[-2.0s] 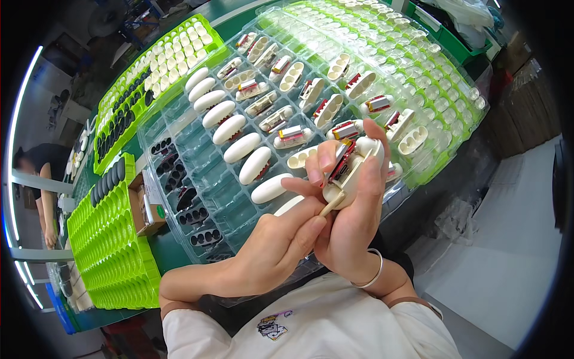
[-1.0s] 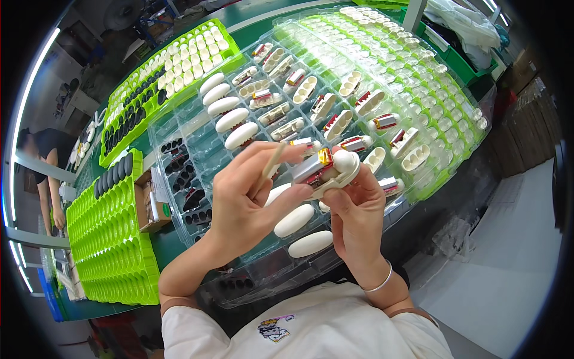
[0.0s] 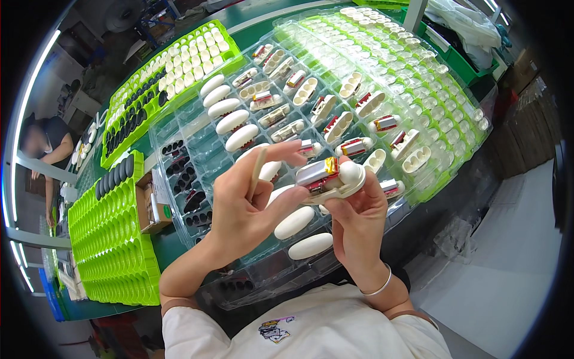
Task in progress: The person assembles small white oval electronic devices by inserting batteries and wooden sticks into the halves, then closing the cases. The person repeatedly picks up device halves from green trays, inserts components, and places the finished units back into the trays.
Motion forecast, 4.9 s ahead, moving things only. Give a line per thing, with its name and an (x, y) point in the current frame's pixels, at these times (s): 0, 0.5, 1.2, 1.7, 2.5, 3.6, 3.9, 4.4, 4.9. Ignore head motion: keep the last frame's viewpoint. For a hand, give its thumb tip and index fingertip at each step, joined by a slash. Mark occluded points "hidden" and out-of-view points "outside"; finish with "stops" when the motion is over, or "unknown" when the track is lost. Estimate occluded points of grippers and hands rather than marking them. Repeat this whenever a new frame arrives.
wooden stick: (257, 173) (271, 206) (226, 61) (218, 90) hidden (309, 185) (323, 182) (330, 183) (203, 51)
white oval device with battery: (332, 180) (326, 172) (235, 62) (232, 67) stops
white oval device with battery: (245, 77) (245, 77) (245, 77) (242, 81) (267, 136) (328, 180) (320, 185) (320, 186) (331, 188)
left hand: (305, 193)/(295, 160) (318, 205)/(319, 162) (237, 63)/(229, 68) (255, 85)/(246, 79) (304, 129)/(291, 131) (327, 197)/(327, 179) (334, 194)/(334, 176) (339, 195)/(331, 175) (210, 55)/(213, 58)
right hand: (324, 204)/(341, 167) (336, 182)/(339, 158) (327, 214)/(329, 199) (330, 210)/(331, 197) (335, 196)/(339, 163) (331, 198)/(330, 176) (340, 193)/(344, 173) (347, 191)/(347, 171) (362, 190)/(352, 172)

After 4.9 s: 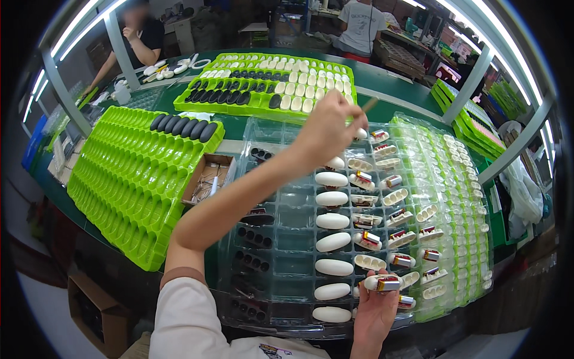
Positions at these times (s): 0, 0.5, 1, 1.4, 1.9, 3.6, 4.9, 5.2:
wooden stick: (361, 111) (295, 110) (254, 113) (232, 115) (284, 151) (308, 193) (307, 198) (307, 199)
white oval shell cover: (285, 102) (285, 102) (285, 102) (279, 102) (337, 109) (365, 179) stops
left hand: (365, 121)/(361, 122) (275, 75)/(280, 90) (272, 71)/(272, 82) (278, 104)/(273, 103) (305, 86)/(303, 112) (328, 133)/(339, 166) (331, 138)/(351, 168) (332, 136)/(351, 167)

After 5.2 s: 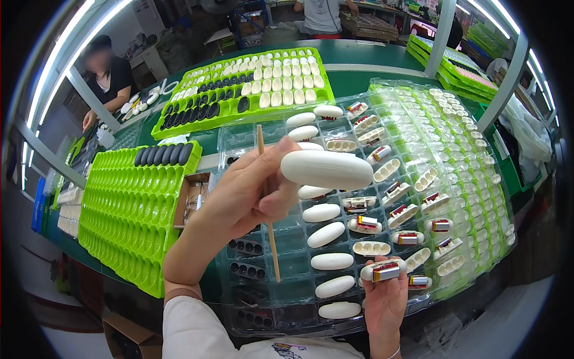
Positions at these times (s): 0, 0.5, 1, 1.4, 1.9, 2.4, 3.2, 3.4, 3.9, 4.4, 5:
wooden stick: (268, 203) (248, 152) (215, 127) (222, 126) (234, 129) (245, 146) (246, 144) (244, 76) (227, 127) (323, 269) (332, 261)
white oval shell cover: (327, 170) (299, 111) (253, 100) hidden hidden hidden hidden hidden hidden (253, 102) (253, 102)
white oval shell cover: (265, 101) (265, 101) (265, 101) (262, 102) (268, 98) (261, 117) (287, 118) (266, 83) (263, 100) stops
left hand: (279, 130)/(310, 157) (268, 100)/(279, 117) (255, 96)/(247, 97) (264, 103)/(261, 104) (256, 81)/(252, 99) (262, 91)/(259, 117) (268, 89)/(272, 119) (261, 78)/(257, 90) (274, 90)/(265, 96) (371, 306)/(377, 285) (374, 284)/(378, 267)

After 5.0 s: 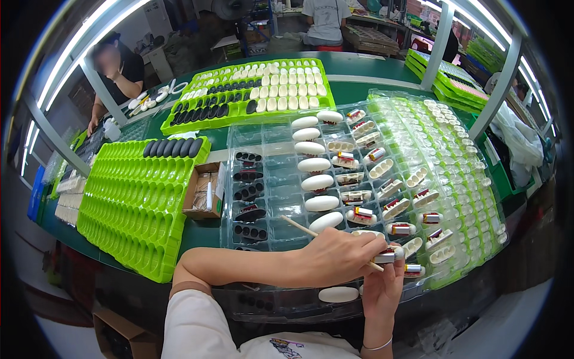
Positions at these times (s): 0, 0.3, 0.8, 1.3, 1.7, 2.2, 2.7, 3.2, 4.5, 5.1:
wooden stick: (332, 243) (333, 242) (336, 236) (336, 233) (336, 232) (337, 233) (336, 234) (336, 232) (330, 239) (89, 154)
white oval device with battery: (387, 255) (386, 254) (393, 251) (398, 245) (396, 246) (396, 246) (397, 246) (397, 245) (386, 251) (383, 251)
left hand: (371, 266)/(374, 248) (372, 264)/(370, 249) (376, 261)/(374, 245) (377, 260)/(378, 242) (375, 260)/(379, 239) (373, 258)/(381, 239) (377, 261)/(377, 244) (376, 260)/(380, 241) (372, 267)/(370, 247) (72, 155)/(80, 131)
right hand: (391, 264)/(392, 242) (389, 260)/(392, 243) (399, 257)/(397, 239) (402, 253)/(397, 242) (402, 253)/(394, 244) (401, 256)/(396, 243) (404, 253)/(396, 243) (405, 253)/(394, 244) (392, 258)/(393, 242) (397, 254)/(387, 246)

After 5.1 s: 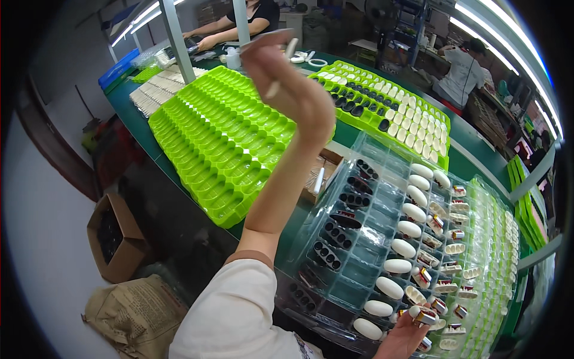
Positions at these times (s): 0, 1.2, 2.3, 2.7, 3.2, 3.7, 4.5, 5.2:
wooden stick: (282, 69) (425, 96) (406, 145) (410, 149) (408, 150) (448, 231) (429, 178) (415, 148)
left hand: (262, 53)/(281, 38) (419, 116)/(419, 114) (407, 166)/(408, 153) (411, 174)/(408, 158) (409, 175)/(406, 160) (446, 236)/(460, 235) (418, 165)/(417, 156) (406, 157)/(412, 148)

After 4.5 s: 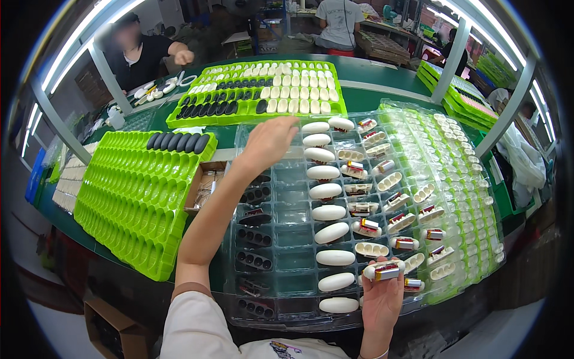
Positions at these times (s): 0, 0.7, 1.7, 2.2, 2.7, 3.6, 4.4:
wooden stick: (311, 134) (290, 113) (266, 107) (270, 109) (282, 113) (362, 240) (339, 238)
white oval device with battery: (384, 270) (383, 271) (382, 272) (383, 271) (384, 271) (387, 270) (366, 238)
left hand: (295, 129)/(293, 120) (285, 126)/(287, 114) (265, 118)/(264, 108) (268, 121)/(268, 111) (277, 125)/(280, 111) (363, 233)/(360, 224) (354, 245)/(378, 225)

